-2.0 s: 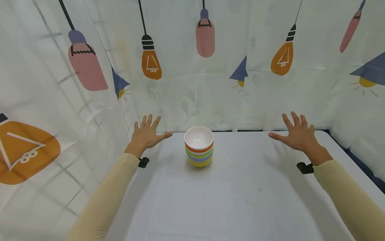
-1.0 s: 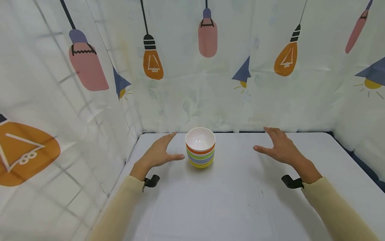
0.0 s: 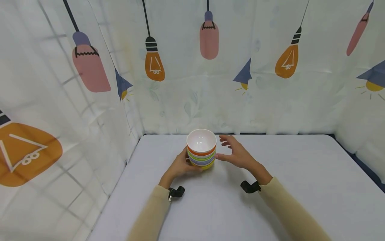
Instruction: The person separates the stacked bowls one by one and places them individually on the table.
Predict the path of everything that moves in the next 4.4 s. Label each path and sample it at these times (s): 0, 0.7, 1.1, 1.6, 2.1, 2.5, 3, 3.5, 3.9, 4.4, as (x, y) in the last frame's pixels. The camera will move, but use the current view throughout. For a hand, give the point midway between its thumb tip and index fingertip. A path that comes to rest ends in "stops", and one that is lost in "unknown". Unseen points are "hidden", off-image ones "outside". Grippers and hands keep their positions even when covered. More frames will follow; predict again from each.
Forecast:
white bowl: (202, 141) (202, 141) (201, 141) (201, 141) (201, 141) (202, 139) (207, 135) (222, 132) (233, 133) (241, 136)
right hand: (211, 147) (200, 144) (198, 143) (196, 142) (195, 142) (197, 140) (203, 136) (218, 133) (229, 135) (238, 136)

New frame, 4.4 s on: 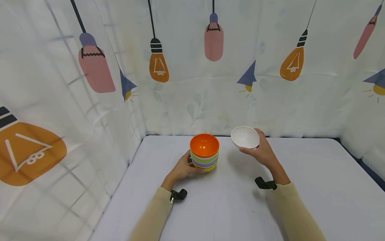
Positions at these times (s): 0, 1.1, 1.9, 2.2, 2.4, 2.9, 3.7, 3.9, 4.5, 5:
white bowl: (245, 138) (262, 141) (265, 146) (267, 145) (270, 146) (276, 145) (280, 142) stops
right hand: (242, 138) (259, 142) (262, 147) (264, 147) (268, 147) (275, 146) (279, 143) stops

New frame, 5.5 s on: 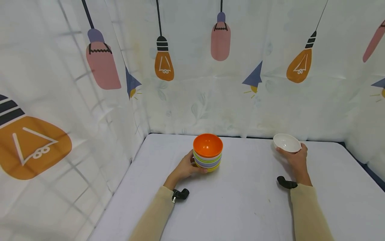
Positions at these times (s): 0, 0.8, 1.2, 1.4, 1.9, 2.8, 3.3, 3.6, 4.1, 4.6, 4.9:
right hand: (287, 146) (293, 140) (281, 130) (272, 128) (240, 136) (213, 149) (209, 149) (208, 149) (204, 146) stops

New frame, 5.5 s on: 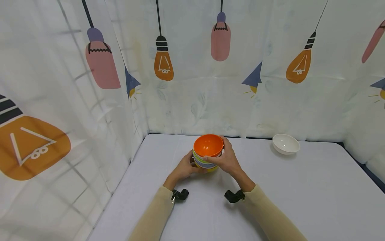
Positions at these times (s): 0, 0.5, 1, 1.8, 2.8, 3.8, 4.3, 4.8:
orange bowl: (209, 146) (210, 144) (214, 141) (224, 135) (244, 131) (255, 133) (256, 137) (256, 141)
right hand: (204, 146) (205, 145) (210, 142) (221, 135) (242, 131) (254, 133) (255, 137) (255, 141)

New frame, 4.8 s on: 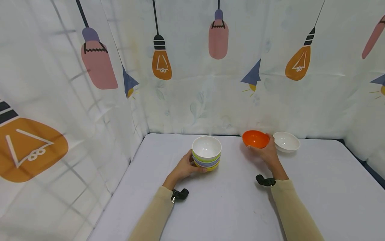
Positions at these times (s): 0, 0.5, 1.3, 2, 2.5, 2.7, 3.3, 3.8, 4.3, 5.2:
right hand: (255, 140) (255, 142) (255, 142) (255, 141) (255, 141) (256, 141) (258, 139) (244, 135) (221, 145) (207, 150)

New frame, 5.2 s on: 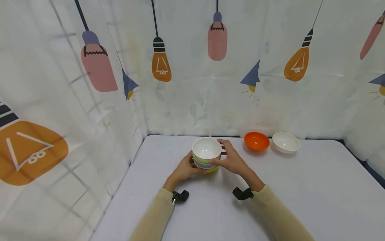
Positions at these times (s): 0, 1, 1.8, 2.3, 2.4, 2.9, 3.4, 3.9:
white bowl: (207, 149) (206, 148) (207, 148) (209, 146) (210, 145) (214, 142) (221, 137) (229, 134)
right hand: (207, 151) (202, 149) (201, 150) (203, 147) (204, 147) (209, 142) (217, 137) (225, 134)

